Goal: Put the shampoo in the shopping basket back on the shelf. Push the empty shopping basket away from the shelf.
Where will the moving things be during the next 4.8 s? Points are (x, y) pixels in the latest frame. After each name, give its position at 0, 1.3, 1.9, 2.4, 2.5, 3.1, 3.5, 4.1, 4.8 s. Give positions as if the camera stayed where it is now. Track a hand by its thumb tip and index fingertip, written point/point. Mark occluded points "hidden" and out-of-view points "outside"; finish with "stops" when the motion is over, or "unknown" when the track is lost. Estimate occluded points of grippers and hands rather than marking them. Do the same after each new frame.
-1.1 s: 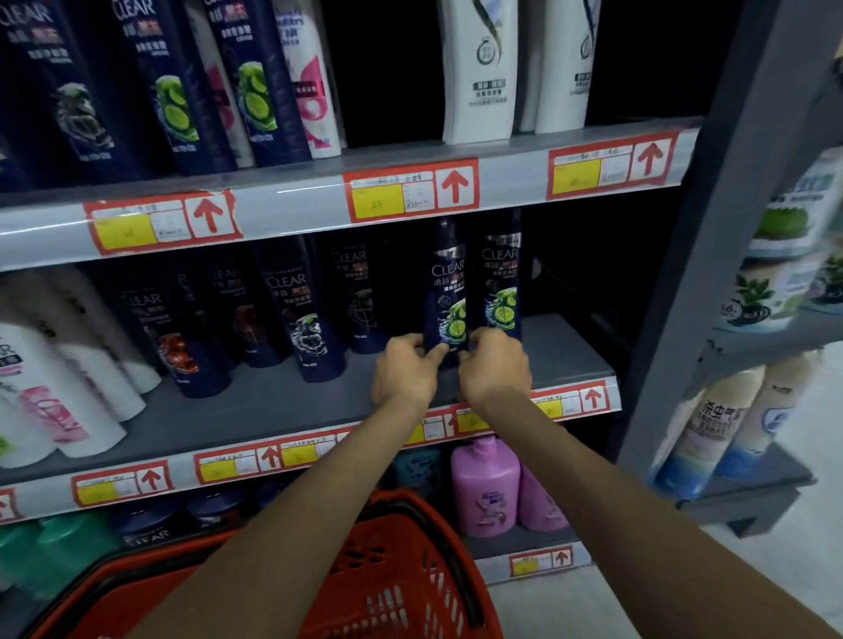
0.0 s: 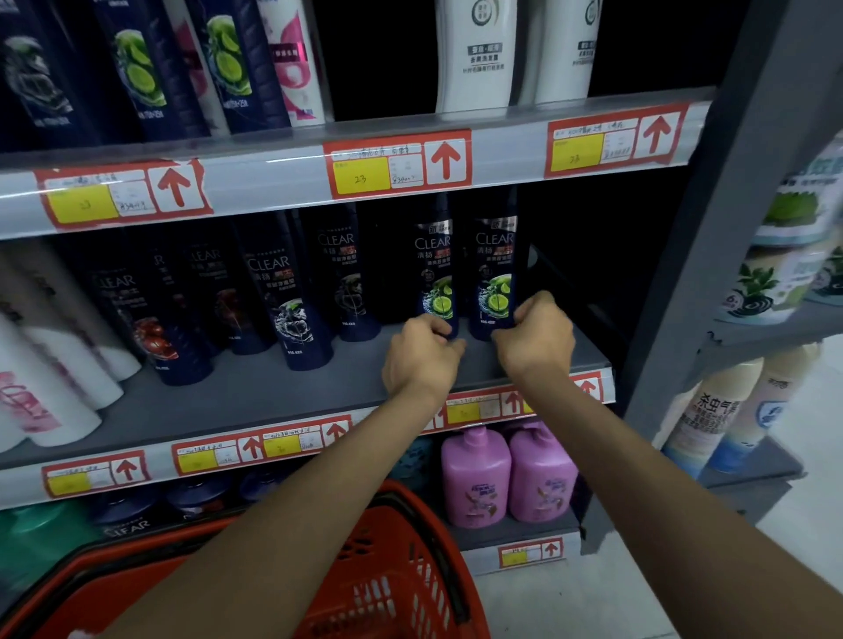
red shopping basket with black handles: (323, 580) (323, 580) (323, 580) (323, 580) (323, 580) outside outside outside outside
left hand: (460, 336)/(447, 328) (445, 369)/(415, 321) outside outside outside outside outside outside unknown
right hand: (503, 337)/(516, 319) (492, 345)/(507, 324) (161, 483)/(322, 263) outside/(178, 315) outside/(216, 365) outside/(425, 535) (448, 607)/(458, 564) outside unknown

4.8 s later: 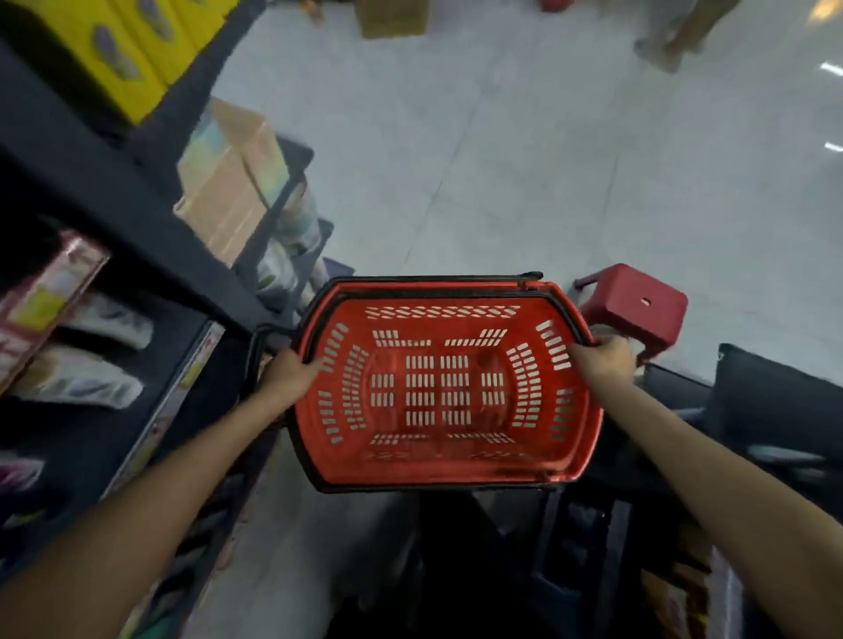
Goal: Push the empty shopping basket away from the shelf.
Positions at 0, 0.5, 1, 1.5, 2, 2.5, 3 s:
red shopping basket with black handles: (445, 382) (512, 281) (527, 187) (539, 119) (551, 72) (564, 20) (561, 28)
left hand: (327, 360)/(311, 362) (439, 178)/(425, 184) (471, 26)/(459, 39) outside outside outside outside
right hand: (571, 348)/(570, 351) (684, 225)/(683, 228) (676, 97)/(678, 102) (691, 13)/(695, 19) outside outside outside

